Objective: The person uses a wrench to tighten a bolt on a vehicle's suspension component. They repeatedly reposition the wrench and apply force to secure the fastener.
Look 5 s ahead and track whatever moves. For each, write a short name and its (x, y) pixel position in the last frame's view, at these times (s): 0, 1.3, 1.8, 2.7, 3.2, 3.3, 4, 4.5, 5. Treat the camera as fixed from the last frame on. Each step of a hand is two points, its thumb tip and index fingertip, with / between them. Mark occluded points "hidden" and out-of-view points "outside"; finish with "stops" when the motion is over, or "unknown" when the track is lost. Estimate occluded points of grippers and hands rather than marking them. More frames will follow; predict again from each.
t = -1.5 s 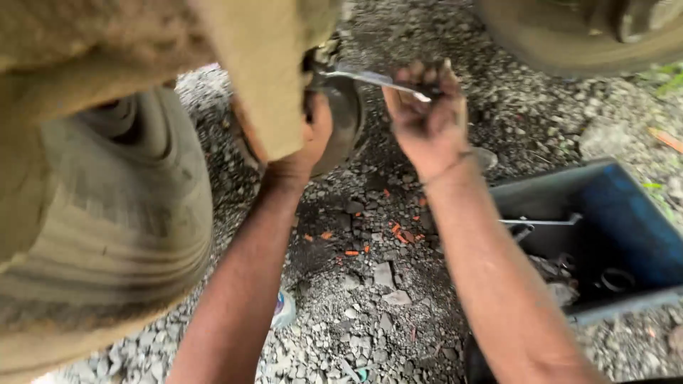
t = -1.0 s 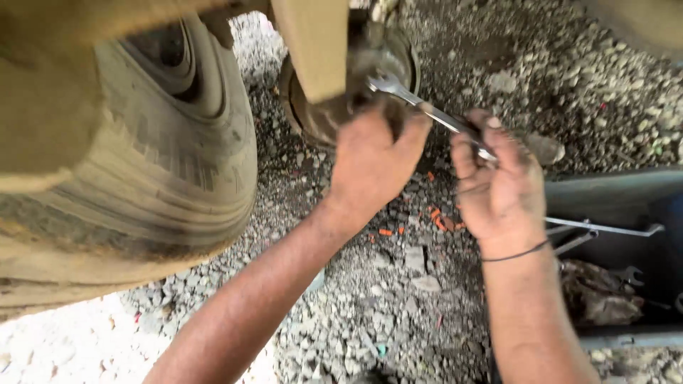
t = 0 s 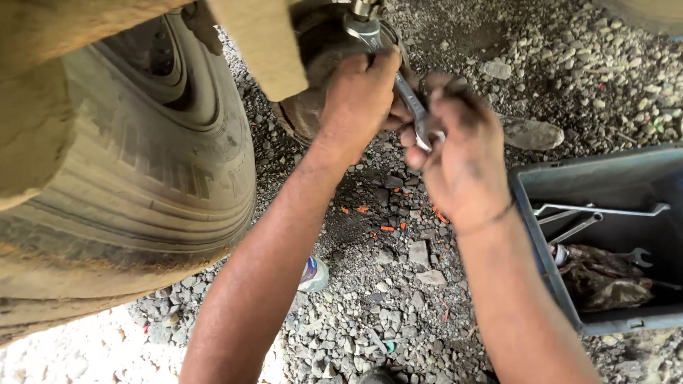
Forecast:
large silver open-end wrench: (399, 83) (376, 87) (369, 95) (370, 91) (359, 100) (370, 101) (561, 217) (560, 169) (481, 94)
left hand: (388, 62)/(397, 86) (369, 42)/(372, 75) (372, 48)/(370, 75) (373, 46)/(375, 72) (363, 49)/(361, 73) (365, 50)/(362, 78) (367, 10)/outside (343, 22)/(344, 6) (353, 11)/(343, 1)
right hand: (433, 84)/(418, 79) (449, 85)/(470, 63) (523, 74)/(540, 22) outside (436, 70)/(437, 31) (426, 90)/(414, 60) (568, 209)/(561, 211) (528, 191)/(520, 185) (460, 126)/(445, 105)

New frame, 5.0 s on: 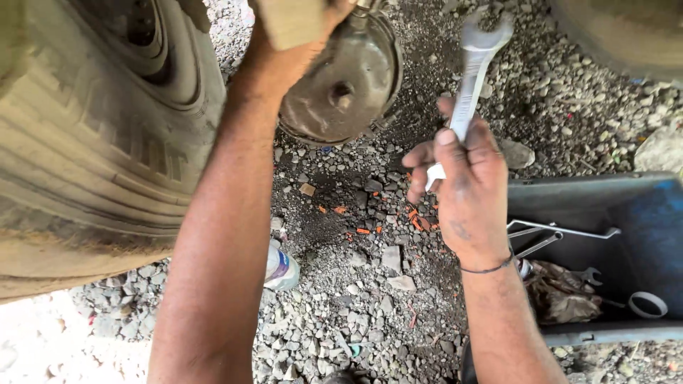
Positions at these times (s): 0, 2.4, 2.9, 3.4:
right hand: (444, 130)/(431, 108) (471, 157)/(467, 155) (551, 268)/(540, 261) (488, 225)/(488, 229)

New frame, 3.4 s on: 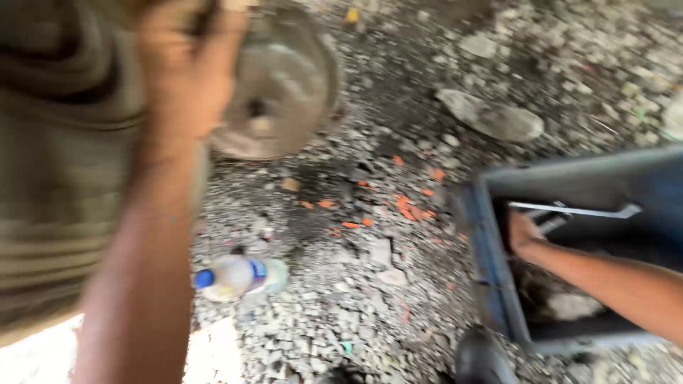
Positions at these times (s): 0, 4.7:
left hand: outside/(232, 3) (261, 20)/(232, 2)
right hand: (486, 206)/(487, 208) (566, 268)/(562, 257)

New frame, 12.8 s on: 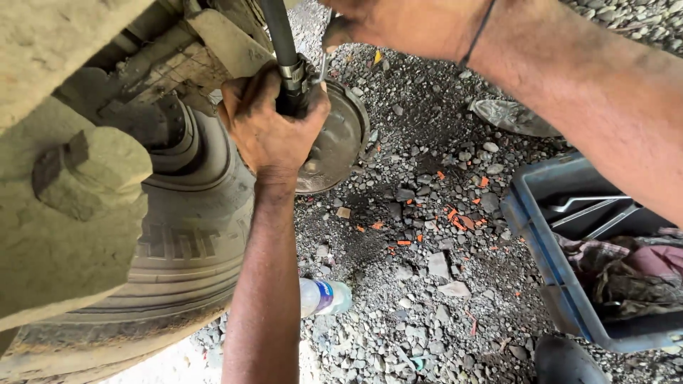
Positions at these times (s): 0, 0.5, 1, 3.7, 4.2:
thin offset ring spanner: hidden (352, 77) hidden hidden (326, 55)

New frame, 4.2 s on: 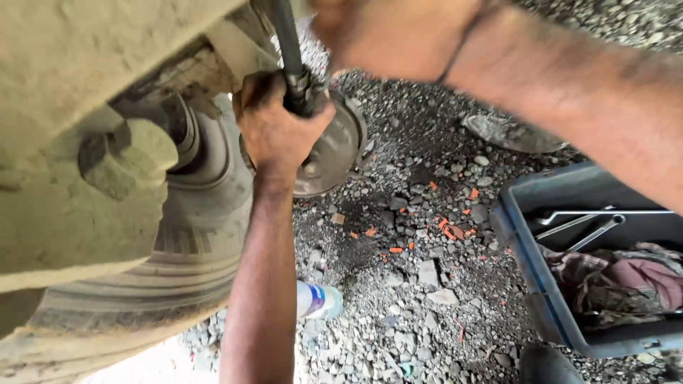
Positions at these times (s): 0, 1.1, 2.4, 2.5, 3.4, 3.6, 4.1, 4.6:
thin offset ring spanner: (330, 66) (378, 62) (332, 52) (343, 66) (350, 36) (342, 49) (366, 66) (354, 38)
left hand: (322, 99)/(296, 89) (326, 100)/(297, 87) (320, 99)/(303, 96) (321, 98)/(303, 99) (331, 95)/(309, 87) (325, 101)/(302, 86) (326, 109)/(295, 71) (331, 100)/(304, 90)
right hand: (340, 48)/(361, 30) (370, 83)/(390, 42) (342, 74)/(343, 27) (338, 74)/(358, 29) (363, 26)/outside (369, 16)/outside (384, 34)/(368, 4) outside

